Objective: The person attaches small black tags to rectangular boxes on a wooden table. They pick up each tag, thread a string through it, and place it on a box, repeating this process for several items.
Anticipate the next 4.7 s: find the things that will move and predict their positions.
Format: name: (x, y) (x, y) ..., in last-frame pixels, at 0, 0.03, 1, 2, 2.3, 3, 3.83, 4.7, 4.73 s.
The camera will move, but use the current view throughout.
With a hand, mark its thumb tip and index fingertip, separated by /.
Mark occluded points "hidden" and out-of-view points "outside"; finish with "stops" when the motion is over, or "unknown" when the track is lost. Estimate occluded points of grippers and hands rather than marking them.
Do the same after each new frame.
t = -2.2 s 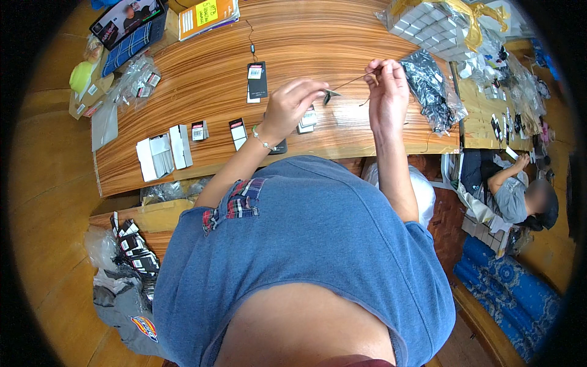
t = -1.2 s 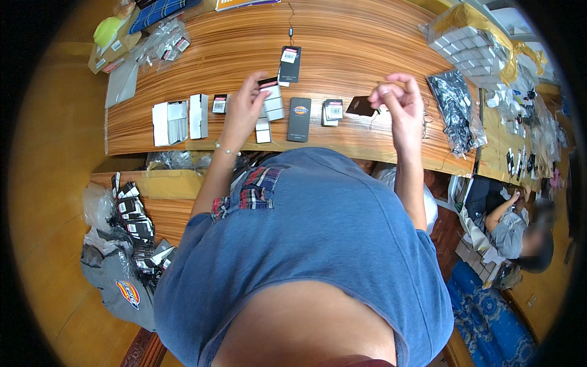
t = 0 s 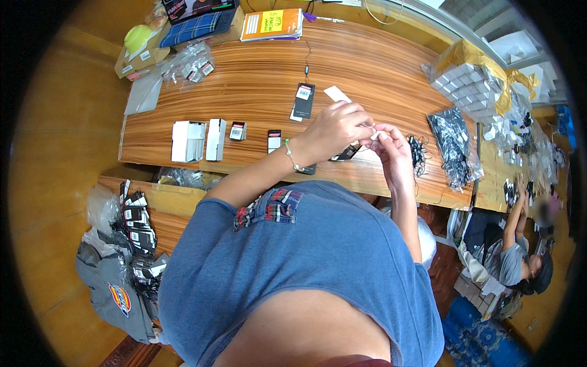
black hang tag with barcode label: (347, 152) (346, 153) (372, 131) (371, 138) (367, 138) (371, 137) (362, 148) (343, 135) (342, 135)
long white label tag: (345, 101) (345, 100) (367, 139) hidden hidden hidden hidden (329, 152) (327, 153)
black string with plastic seal: hidden hidden (386, 133) (374, 125) (376, 125) (375, 130) (385, 116) (372, 103) (370, 101)
left hand: (364, 136)/(369, 133) (365, 137)/(370, 134) (361, 125)/(366, 124) (368, 122)/(366, 117) (370, 120)/(370, 118) (372, 124)/(373, 124) (379, 140)/(371, 114) (346, 123)/(351, 115) (345, 121)/(349, 114)
right hand: (380, 134)/(376, 128) (380, 134)/(376, 128) (422, 121)/(418, 115) (396, 124)/(394, 115) (383, 130)/(386, 122) (380, 134)/(385, 129) (388, 119)/(381, 120) (391, 95)/(388, 88) (392, 89)/(389, 83)

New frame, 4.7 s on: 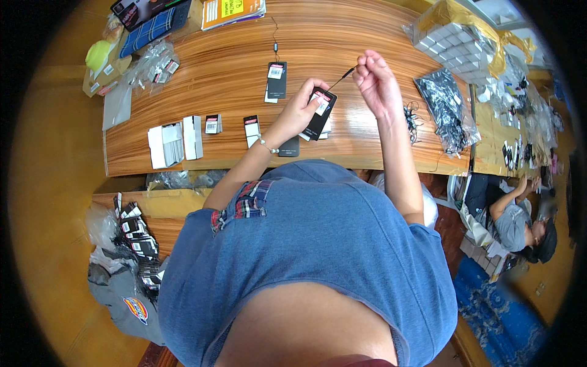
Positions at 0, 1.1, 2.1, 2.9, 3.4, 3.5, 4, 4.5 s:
black hang tag with barcode label: (320, 114) (295, 77) stops
long white label tag: (305, 136) hidden hidden (291, 99) stops
black string with plastic seal: (348, 73) (299, 43) stops
black logo hang tag: (289, 147) (289, 147) (289, 147) (290, 133) (306, 137) (309, 133) (310, 123) (327, 132)
small barcode tag: (322, 123) (322, 123) (322, 123) (322, 121) (311, 131) (314, 129) (314, 119) (333, 131)
black string with plastic seal: hidden hidden hidden hidden hidden hidden (404, 113) (414, 99)
left hand: (323, 98)/(327, 89) (306, 77)/(297, 60) (276, 86)/(277, 72) (289, 131)/(284, 109) (300, 123)/(299, 115) (304, 122)/(303, 113) (304, 114)/(304, 106) (325, 123)/(329, 117)
right hand: (371, 57)/(367, 51) (302, 14)/(298, 13) (300, 77)/(297, 61) (323, 121)/(321, 109) (315, 123)/(317, 111) (321, 122)/(324, 110) (403, 115)/(405, 115) (411, 102)/(416, 103)

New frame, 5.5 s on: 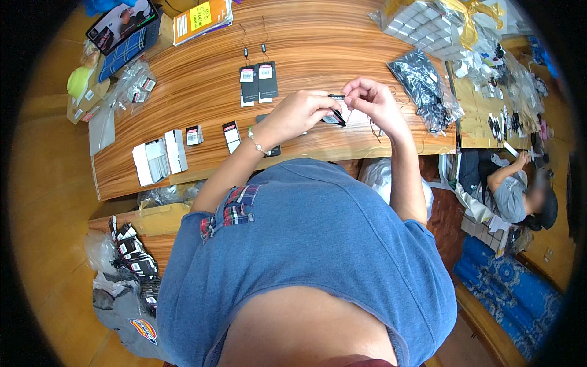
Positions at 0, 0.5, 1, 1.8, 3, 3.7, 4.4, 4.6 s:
black logo hang tag: (337, 117) (320, 123) (316, 124) (316, 85) (327, 83) (312, 73) (326, 101) (322, 123)
small barcode tag: (321, 121) (330, 119) (323, 122) (318, 83) hidden hidden hidden hidden
black string with plastic seal: (337, 96) (347, 89) (344, 86) hidden (322, 119) (323, 114) (325, 108) (328, 126)
left hand: (330, 113)/(338, 110) (325, 109)/(330, 104) (321, 112)/(325, 106) (312, 81)/(312, 72) (322, 91)/(323, 83) (321, 101)/(326, 97) (235, 141)/(228, 117) (234, 137)/(228, 116)
right hand: (349, 99)/(345, 94) (383, 83)/(378, 66) (393, 72)/(394, 62) (331, 89)/(332, 89) (331, 84)/(329, 91) (343, 79)/(339, 78) (364, 77)/(360, 74) (348, 77)/(343, 73)

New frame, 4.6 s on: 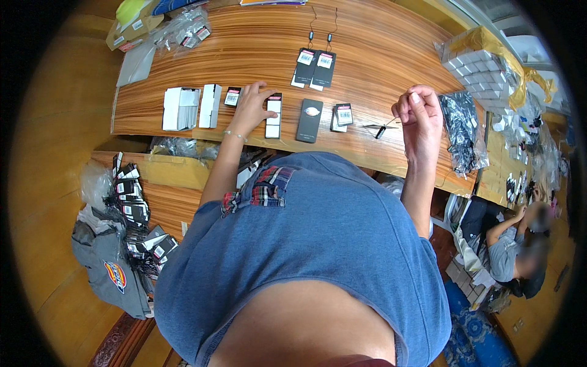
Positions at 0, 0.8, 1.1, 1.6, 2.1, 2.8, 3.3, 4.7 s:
black logo hang tag: (376, 128) (368, 121) (366, 119) (365, 115) (360, 118) (353, 122) (386, 113) (370, 127)
black string with plastic seal: (381, 132) hidden hidden hidden hidden hidden (393, 101) (372, 90)
long white label tag: (273, 116) (379, 101) (383, 101) (384, 100) (391, 100) (359, 75) (361, 119) hidden
left hand: (273, 111)/(274, 90) (366, 103)/(369, 92) (368, 105)/(373, 96) (369, 106)/(372, 96) (371, 105)/(377, 96) (364, 108)/(371, 105) (364, 101)/(366, 95) (365, 92)/(369, 84)
right hand: (414, 95)/(410, 91) (376, 105)/(385, 96) (378, 105)/(389, 96) (380, 102)/(393, 92) (383, 103)/(394, 92) (394, 93)/(387, 92) (440, 92)/(437, 89) (395, 97)/(395, 85)

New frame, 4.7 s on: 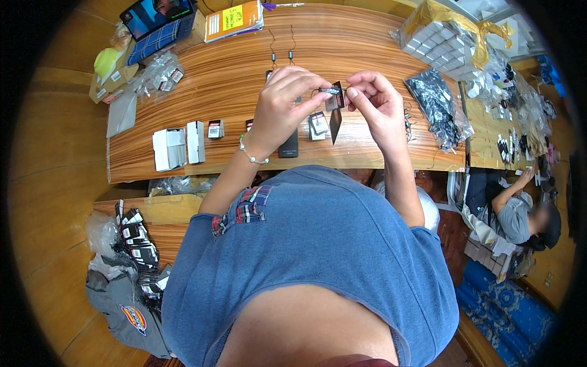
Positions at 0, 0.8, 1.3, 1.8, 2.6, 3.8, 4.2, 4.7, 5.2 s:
black logo hang tag: (336, 125) (329, 106) (321, 119) (320, 126) (306, 112) (289, 90) (290, 87) stops
small barcode tag: (337, 96) hidden hidden hidden (309, 111) (288, 80) stops
black string with plastic seal: (328, 91) (332, 90) (331, 97) (326, 104) (323, 84) (305, 51) (298, 49) (292, 57) (295, 55)
left hand: (323, 95)/(324, 86) (324, 92)/(326, 82) (321, 97)/(325, 90) (318, 103)/(322, 96) (318, 84)/(318, 67) (291, 78)/(291, 71) (293, 76)/(290, 68) (282, 85)/(274, 76) (274, 134)/(264, 116)
right hand: (351, 90)/(348, 80) (343, 92)/(347, 86) (338, 98)/(344, 91) (333, 106)/(336, 98) (330, 89)/(324, 82) (339, 9)/(335, 11) (306, 9)/(303, 11) (294, 23)/(290, 27) (306, 53)/(303, 48)

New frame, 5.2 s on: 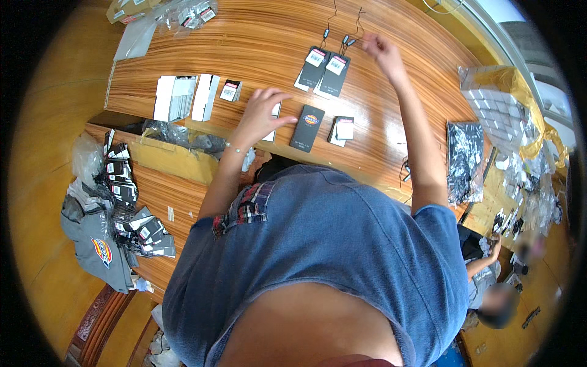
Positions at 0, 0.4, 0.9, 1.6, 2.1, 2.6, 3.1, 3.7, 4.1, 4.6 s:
black logo hang tag: (307, 128) (307, 127) (307, 127) (304, 123) (337, 137) (359, 147) (373, 159) (364, 163) (371, 131) (376, 131)
small barcode tag: (345, 128) (343, 127) (341, 131) (323, 133) (342, 134) (362, 148) (365, 156) (369, 166) (374, 132) (377, 131)
black string with plastic seal: hidden hidden hidden hidden hidden (417, 178) (452, 170) (393, 147) (392, 128) hidden
left hand: (294, 120)/(290, 95) (308, 126)/(312, 104) (309, 123)/(310, 104) (308, 109)/(314, 96) (338, 121)/(345, 113) (364, 137)/(370, 139) (382, 152)/(385, 152) (377, 156)/(379, 157) (373, 116)/(379, 114) (378, 119)/(380, 110)
right hand: (365, 45)/(364, 37) (347, 129)/(348, 114) (343, 127)/(342, 119) (327, 129)/(332, 120) (401, 165)/(402, 166) (424, 174)/(424, 174) (453, 173)/(456, 167) (439, 178)/(440, 163) (431, 156)/(428, 148) (385, 135)/(381, 135)

